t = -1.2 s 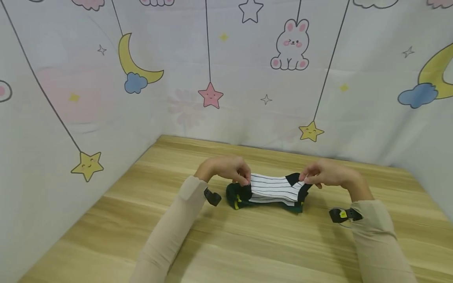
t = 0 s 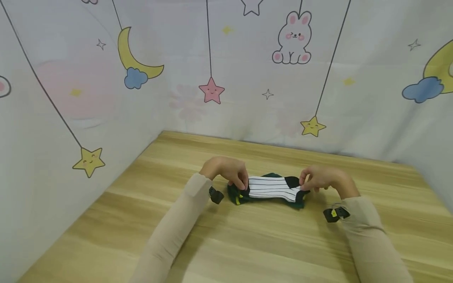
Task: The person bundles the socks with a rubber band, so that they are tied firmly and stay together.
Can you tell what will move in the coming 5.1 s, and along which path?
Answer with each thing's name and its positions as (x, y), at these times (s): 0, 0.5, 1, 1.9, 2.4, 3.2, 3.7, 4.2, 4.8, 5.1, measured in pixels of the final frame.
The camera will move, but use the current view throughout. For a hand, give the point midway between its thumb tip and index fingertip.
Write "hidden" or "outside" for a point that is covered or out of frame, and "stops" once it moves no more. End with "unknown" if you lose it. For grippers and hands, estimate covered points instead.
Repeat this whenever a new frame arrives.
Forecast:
stack of striped and dark green socks: (269, 189) (269, 189) (267, 192) (266, 193) (264, 192) (252, 192) (250, 192) (247, 188) (246, 187) (245, 185)
left hand: (240, 188) (238, 190) (237, 193) (239, 191) (253, 184) (266, 175) (264, 178) (259, 173) (257, 168) (256, 167)
right hand: (295, 186) (295, 187) (295, 195) (289, 183) (284, 175) (267, 176) (267, 172) (292, 173) (323, 202) (333, 206)

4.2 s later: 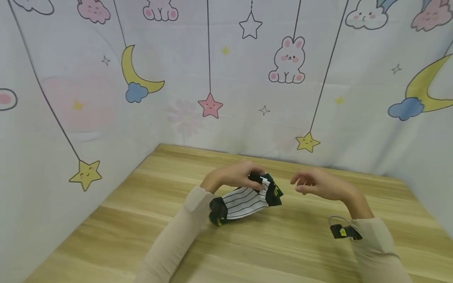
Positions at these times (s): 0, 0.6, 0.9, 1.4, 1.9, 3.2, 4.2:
stack of striped and dark green socks: (246, 200) (244, 199) (244, 197) (244, 196) (242, 195) stops
thin blue rubber band: (340, 225) (340, 225) (340, 225) (345, 228) (343, 229) (329, 206) (299, 168)
left hand: (257, 185) (255, 180) (255, 179) (257, 171) (253, 167) stops
right hand: (289, 186) (320, 214) (329, 219) (336, 218) (337, 220) (321, 191) (291, 152)

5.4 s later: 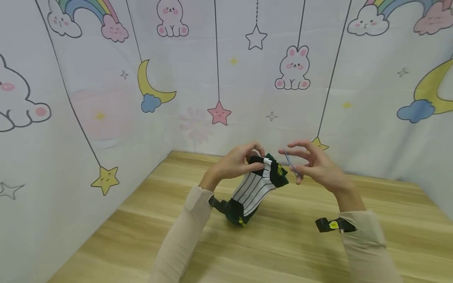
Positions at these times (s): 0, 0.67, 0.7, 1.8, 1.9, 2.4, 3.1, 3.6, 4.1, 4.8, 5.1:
stack of striped and dark green socks: (252, 189) (254, 181) (254, 181) (256, 187) (255, 188) (254, 191) (269, 176) (276, 174) (279, 177) (275, 183) (272, 185)
thin blue rubber band: (291, 164) (285, 160) (284, 160) (267, 167) (265, 168) (263, 170) (269, 158) (277, 159) (281, 165) (280, 173) (278, 175)
left hand: (259, 161) (254, 154) (254, 154) (260, 153) (262, 154) (265, 155) (263, 144) (264, 149) (265, 157) (269, 161) (268, 163)
right hand: (285, 156) (277, 159) (276, 158) (260, 168) (258, 170) (258, 170) (274, 155) (283, 150) (282, 152) (273, 159) (271, 161)

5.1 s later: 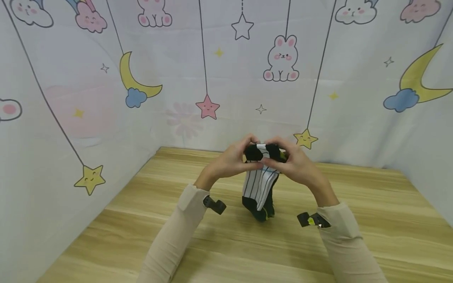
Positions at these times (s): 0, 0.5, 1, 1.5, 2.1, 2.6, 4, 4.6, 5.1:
stack of striped and dark green socks: (260, 179) (250, 172) (243, 164) (242, 164) (243, 160) (240, 150) (241, 152) (239, 166) (240, 172)
thin blue rubber band: (266, 169) (258, 163) (263, 156) (258, 157) (265, 166) (258, 138) (259, 138) (262, 148) (261, 153)
left hand: (256, 157) (247, 151) (238, 142) (231, 136) (239, 136) (232, 126) (235, 130) (243, 143) (250, 154)
right hand: (259, 155) (263, 150) (273, 154) (268, 172) (279, 189) (282, 142) (266, 132) (254, 140) (249, 145)

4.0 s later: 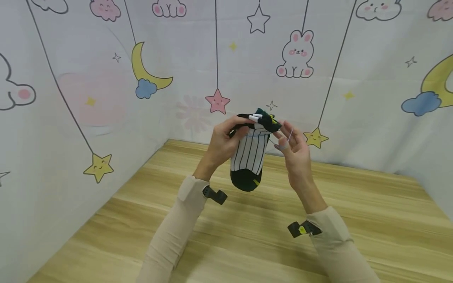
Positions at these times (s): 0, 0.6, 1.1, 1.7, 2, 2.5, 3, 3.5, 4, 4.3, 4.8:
stack of striped and dark green socks: (251, 149) (249, 163) (250, 169) (249, 173) (254, 171) (260, 164) (269, 154) (273, 147) (268, 156) (266, 158) (266, 163)
thin blue rubber band: (270, 136) (274, 146) (272, 151) (265, 152) (266, 147) (271, 140) (277, 135) (281, 136) (273, 141) (271, 143) (273, 148)
left hand: (246, 126) (254, 140) (261, 151) (265, 150) (265, 141) (263, 130) (255, 123) (250, 120) (260, 133) (263, 135) (266, 150)
right hand: (278, 129) (265, 138) (260, 142) (255, 145) (263, 145) (275, 138) (291, 131) (299, 127) (289, 132) (287, 133) (285, 134)

